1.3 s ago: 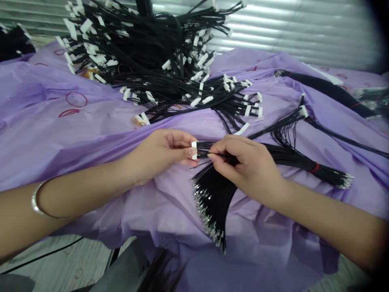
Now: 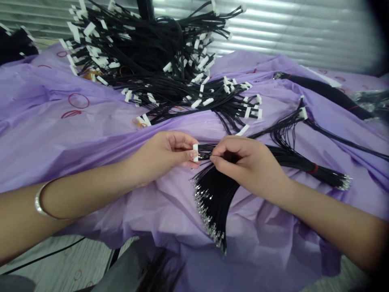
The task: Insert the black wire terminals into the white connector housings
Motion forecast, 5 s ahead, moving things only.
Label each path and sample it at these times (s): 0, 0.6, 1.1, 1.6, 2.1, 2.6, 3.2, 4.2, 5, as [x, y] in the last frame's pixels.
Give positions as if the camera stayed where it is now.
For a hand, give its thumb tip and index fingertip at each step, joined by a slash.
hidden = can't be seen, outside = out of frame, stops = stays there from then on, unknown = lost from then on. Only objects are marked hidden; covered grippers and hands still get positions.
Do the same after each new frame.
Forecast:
right hand: [216, 159]/[216, 165] [215, 159]/[217, 166] [216, 158]/[217, 164] [215, 157]/[215, 162] [210, 157]/[211, 164] [211, 163]/[213, 161] [212, 156]/[211, 157] [222, 151]/[218, 154] [210, 153]/[210, 156]

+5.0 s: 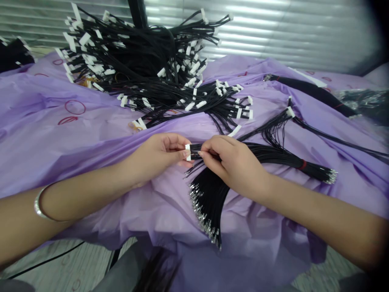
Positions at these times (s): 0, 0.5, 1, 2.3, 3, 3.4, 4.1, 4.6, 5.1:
white connector housing with black wires: [188, 152] [189, 151] [190, 143] [183, 141] [186, 149] [189, 154] stops
left hand: [193, 154]/[194, 149] [195, 151]/[195, 148] [194, 140]/[194, 136] [191, 144]/[193, 137] [194, 152]/[198, 144] [196, 156]/[201, 147] [197, 158]/[204, 152] stops
right hand: [204, 153]/[204, 157] [198, 154]/[199, 154] [213, 143]/[207, 141] [204, 160]/[199, 162] [210, 153]/[208, 160] [208, 151]/[210, 158] [207, 153]/[209, 161] [202, 154]/[202, 158] [203, 156]/[201, 161]

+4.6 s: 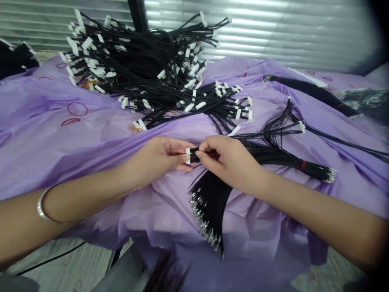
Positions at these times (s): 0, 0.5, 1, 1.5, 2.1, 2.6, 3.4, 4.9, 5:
white connector housing with black wires: [188, 156] [189, 156] [185, 148] [183, 142] [188, 155] [189, 156] [189, 157] [187, 149] [187, 150]
left hand: [196, 159]/[204, 152] [196, 160]/[204, 152] [192, 150]/[197, 144] [187, 145]/[192, 138] [196, 158]/[201, 150] [197, 158]/[203, 152] [197, 162]/[206, 153] [192, 152]/[196, 143] [192, 153]/[197, 143]
right hand: [201, 154]/[201, 158] [202, 156]/[200, 161] [206, 153]/[203, 150] [205, 170]/[206, 169] [208, 157]/[211, 163] [210, 157]/[211, 162] [205, 158]/[206, 164] [207, 171]/[203, 175] [207, 171]/[202, 174]

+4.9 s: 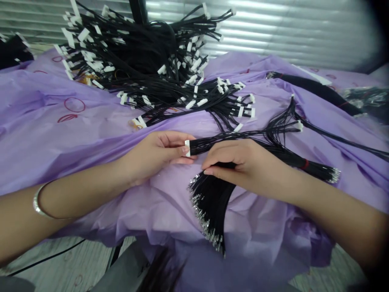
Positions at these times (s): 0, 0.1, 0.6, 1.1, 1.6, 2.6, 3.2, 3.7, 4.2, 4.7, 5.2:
left hand: [194, 151]/[198, 141] [194, 151]/[198, 141] [194, 151]/[199, 143] [197, 155]/[202, 148] [197, 154]/[200, 148] [196, 158]/[204, 151] [191, 150]/[196, 142] [192, 151]/[196, 143] [197, 154]/[202, 148] [190, 149]/[197, 142] [190, 147]/[196, 141]
right hand: [208, 170]/[205, 174] [208, 170]/[203, 173] [210, 160]/[205, 163] [211, 155]/[213, 162] [210, 156]/[212, 162] [199, 156]/[200, 161] [207, 180]/[206, 184] [207, 157]/[205, 161] [201, 156]/[205, 163] [200, 168]/[200, 165] [199, 174]/[199, 177]

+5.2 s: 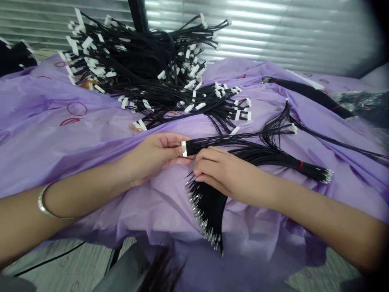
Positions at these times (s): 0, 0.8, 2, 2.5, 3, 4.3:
white connector housing with black wires: [185, 148] [186, 152] [216, 140] outside outside hidden
left hand: [190, 150]/[195, 143] [192, 153]/[197, 146] [201, 169]/[215, 134] [204, 213]/[224, 181] [206, 223]/[223, 180] [173, 115]/[185, 128]
right hand: [198, 175]/[198, 178] [207, 157]/[208, 157] [253, 140]/[240, 130] [382, 66]/[377, 75] [343, 120]/[340, 111] [256, 81]/[243, 84]

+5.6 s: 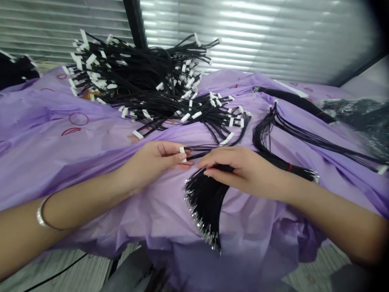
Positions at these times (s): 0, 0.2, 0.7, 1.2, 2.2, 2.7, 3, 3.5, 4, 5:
white connector housing with black wires: [183, 154] [185, 160] [189, 166] [189, 167] [190, 169] [190, 168] [189, 168] [189, 168] [188, 170] [187, 161]
left hand: [190, 156]/[194, 154] [193, 165]/[198, 166] [194, 169]/[200, 169] [195, 170]/[201, 170] [197, 173]/[202, 173] [197, 171]/[201, 172] [196, 170]/[201, 170] [196, 171]/[200, 171] [197, 173]/[200, 175] [194, 164]/[195, 166]
right hand: [207, 174]/[202, 176] [202, 176]/[202, 180] [212, 165]/[214, 173] [213, 168]/[216, 176] [211, 169]/[214, 176] [207, 164]/[209, 171] [206, 163]/[208, 169] [202, 165]/[204, 173] [200, 167]/[201, 174] [209, 165]/[212, 170]

